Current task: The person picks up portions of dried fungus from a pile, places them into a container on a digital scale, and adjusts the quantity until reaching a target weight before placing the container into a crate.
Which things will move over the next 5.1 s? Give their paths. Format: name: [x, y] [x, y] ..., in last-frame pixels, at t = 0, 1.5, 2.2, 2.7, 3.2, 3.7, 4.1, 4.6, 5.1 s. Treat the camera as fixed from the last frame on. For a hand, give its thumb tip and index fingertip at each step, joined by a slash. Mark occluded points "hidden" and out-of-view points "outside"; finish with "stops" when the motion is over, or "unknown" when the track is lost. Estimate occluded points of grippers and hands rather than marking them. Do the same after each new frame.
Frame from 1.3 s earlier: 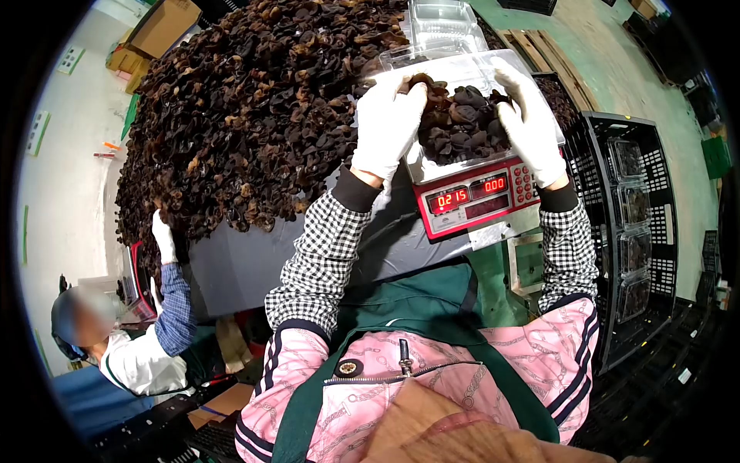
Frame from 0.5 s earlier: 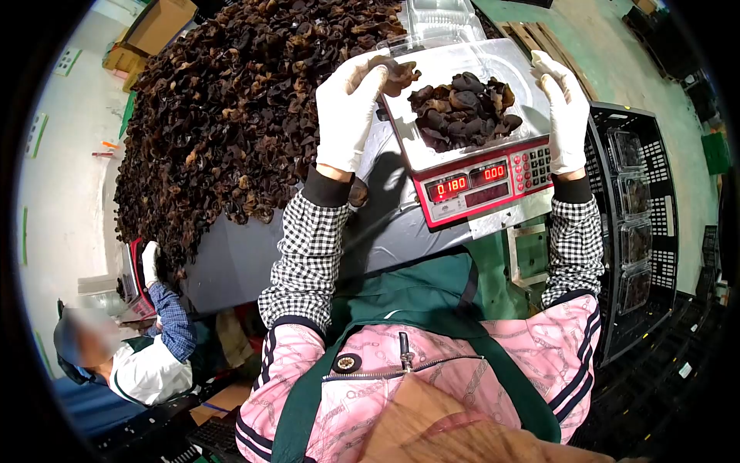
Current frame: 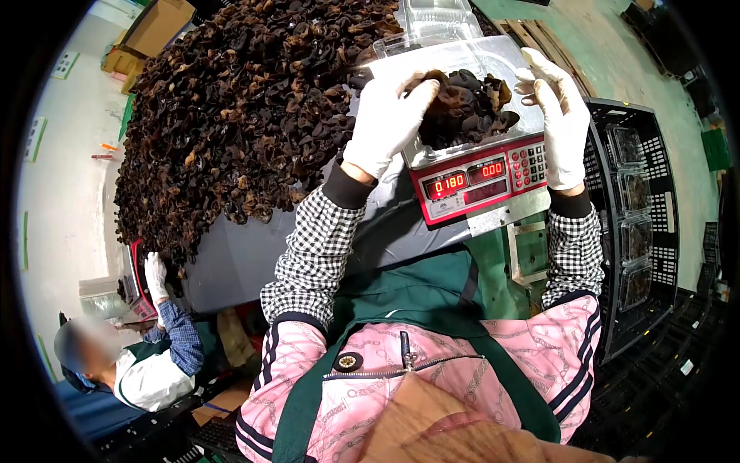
clear plastic clamshell container: [465, 109] [474, 106] [467, 110] [554, 131] [620, 171] [613, 147] hidden hidden hidden
clear plastic clamshell container: [439, 17] [439, 17] [439, 17] [439, 17] [439, 17] [439, 17] [428, 16] [426, 14] [445, 53]
small bunch of fungus pieces: [357, 191] [357, 191] [357, 191] [357, 191] [357, 191] [357, 191] [357, 191] [348, 176] [328, 160]
left hand: [434, 87]/[433, 72] [445, 139]/[450, 113] [421, 137]/[426, 132] [504, 183]/[493, 139] [357, 159]/[350, 134] [287, 207]/[290, 195] [301, 199]/[303, 190] [347, 183]/[343, 164] [329, 163]/[324, 149]
right hand: [538, 80]/[531, 55] [530, 142]/[525, 125] [523, 132]/[519, 143] [560, 173]/[543, 180] [633, 183]/[628, 192] [626, 135]/[629, 146] [446, 30]/[444, 17] [442, 40]/[443, 32] [478, 73]/[469, 69]

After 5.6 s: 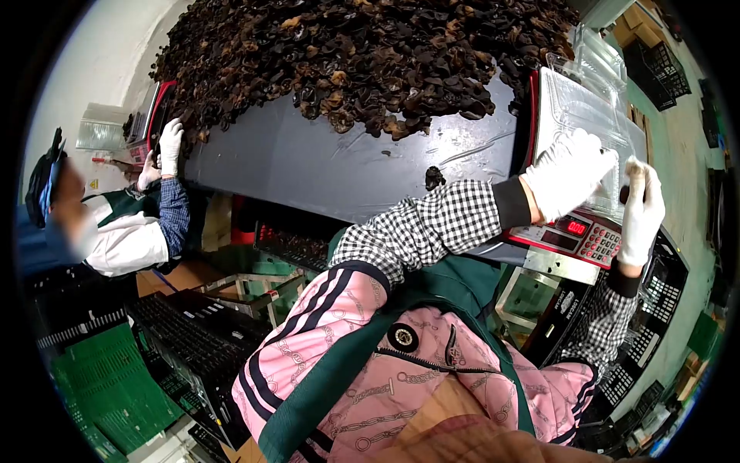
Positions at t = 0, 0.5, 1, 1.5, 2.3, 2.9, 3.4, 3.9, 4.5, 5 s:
small bunch of fungus pieces: [526, 146] [598, 187] [598, 187] [598, 187] [598, 187] [598, 187] hidden hidden hidden hidden
handful of dark fungus: hidden hidden [453, 201] [453, 200] [456, 202] [515, 197] [595, 171] [600, 174] stops
small bunch of dark fungus: hidden hidden hidden hidden hidden hidden [449, 161] [449, 161] [472, 212] [636, 184]
left hand: [592, 184]/[607, 158] [440, 186]/[444, 168] [415, 120]/[423, 107] [425, 162]/[433, 146] [411, 116]/[419, 103] [450, 113]/[469, 89] [463, 121]/[476, 102] [452, 123]/[460, 106] [483, 128]/[492, 117] [570, 150]/[590, 129]
right hand: [634, 167]/[633, 165] [550, 203]/[537, 177] [469, 187]/[450, 178] [461, 181]/[449, 176] [460, 180]/[451, 165] [519, 185]/[518, 162] [587, 172]/[600, 143] [567, 219]/[577, 187] [487, 189]/[466, 174] [650, 174]/[650, 155]

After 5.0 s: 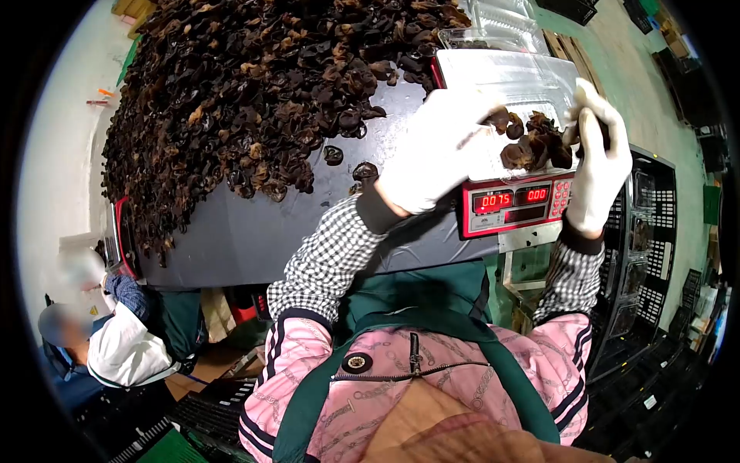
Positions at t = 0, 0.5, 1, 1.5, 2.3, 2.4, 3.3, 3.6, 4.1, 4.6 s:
small bunch of dark fungus: [575, 133] [544, 134] hidden hidden hidden hidden hidden hidden hidden hidden
handful of dark fungus: [365, 177] [365, 177] [365, 177] [366, 195] [397, 222] [407, 228] [396, 214] [403, 211] [409, 237] [420, 254]
left hand: [485, 135]/[497, 102] [498, 190]/[511, 171] [487, 191]/[492, 152] [308, 298]/[315, 295] [364, 176]/[363, 165] [347, 181]/[344, 173] [349, 164]/[353, 152] [392, 173]/[390, 153] [393, 192]/[401, 168] [433, 162]/[432, 153]
right hand: [587, 113]/[580, 92] [571, 124]/[562, 102] [548, 163]/[563, 140] [388, 208]/[391, 189] [410, 219]/[407, 206] [420, 214]/[419, 198] [409, 182]/[381, 176] [419, 181]/[395, 176] [431, 208]/[393, 202] [435, 230]/[412, 224]

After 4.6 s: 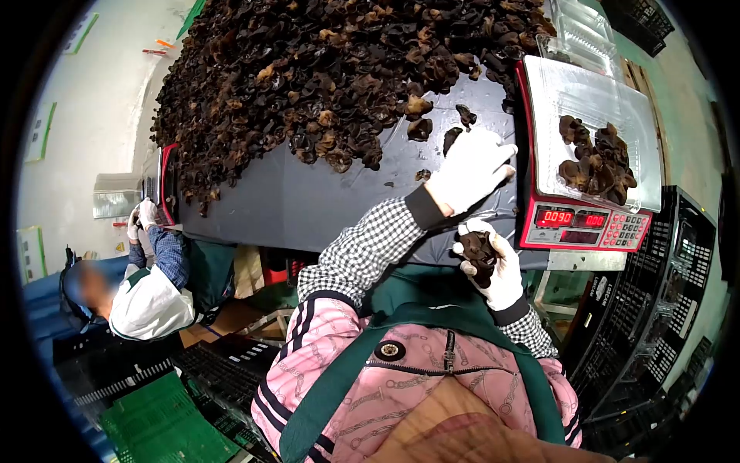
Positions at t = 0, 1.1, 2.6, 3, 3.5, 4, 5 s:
handful of dark fungus: [479, 255] [477, 257] [482, 262] [480, 260] [480, 259] [478, 259] [622, 146]
dark fungus cluster: [454, 140] [461, 151] [463, 151] [467, 151] [468, 145] [479, 153] [493, 153]
left hand: [507, 166]/[508, 156] [398, 144]/[419, 127] [445, 167]/[439, 154] [455, 155]/[440, 151] [456, 146]/[458, 129] [479, 181]/[484, 161] [483, 157]/[485, 144]
right hand: [496, 233]/[473, 223] [492, 232]/[469, 225] [499, 236]/[476, 232] [498, 233]/[473, 230] [498, 234]/[472, 232] [497, 233]/[471, 230] [627, 126]/[622, 111]

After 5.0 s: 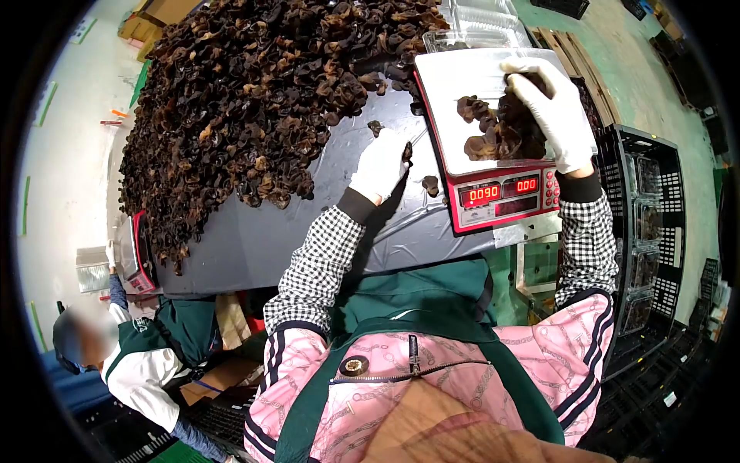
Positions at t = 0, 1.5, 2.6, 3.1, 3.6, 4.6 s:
handful of dark fungus: [520, 102] [502, 119] stops
left hand: [404, 162]/[400, 149] [431, 190]/[428, 183] [387, 122]/[391, 114] [460, 92]/[458, 69] [414, 90]/[415, 88] [456, 128]/[457, 111]
right hand: [514, 80]/[506, 68] [581, 126]/[573, 111] [584, 164]/[577, 147] [582, 163]/[574, 148] [582, 165]/[577, 149] [561, 100]/[556, 86]

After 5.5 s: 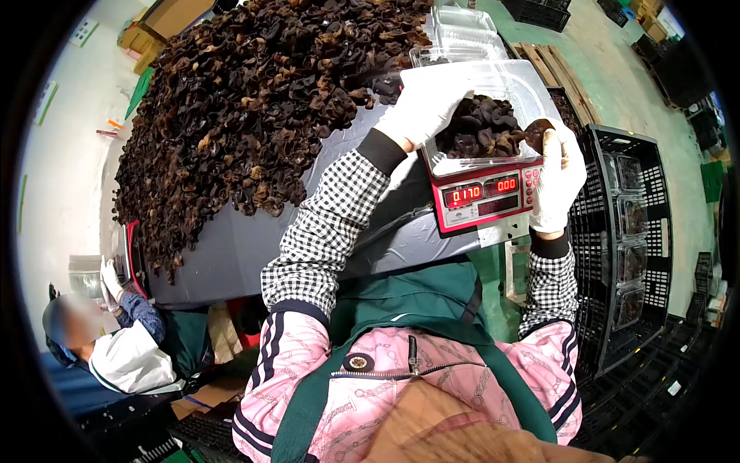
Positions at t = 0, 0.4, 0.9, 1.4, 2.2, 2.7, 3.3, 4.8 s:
round brown fungus piece: [538, 135] [526, 146] [528, 150] [499, 151] [365, 240] [353, 266] [349, 264] [526, 113]
left hand: [459, 98]/[468, 93] [472, 110]/[481, 93] [452, 97]/[457, 83] [307, 294]/[313, 286] [305, 238]/[355, 235] [340, 265]/[354, 238] [334, 262]/[344, 244] [278, 282]/[277, 279]
right hand: [548, 133]/[541, 121] [538, 144]/[530, 132] [549, 147]/[533, 135] [514, 141]/[502, 133] [366, 234]/[344, 221] [359, 267]/[340, 242] [364, 263]/[365, 222] [536, 121]/[541, 99]

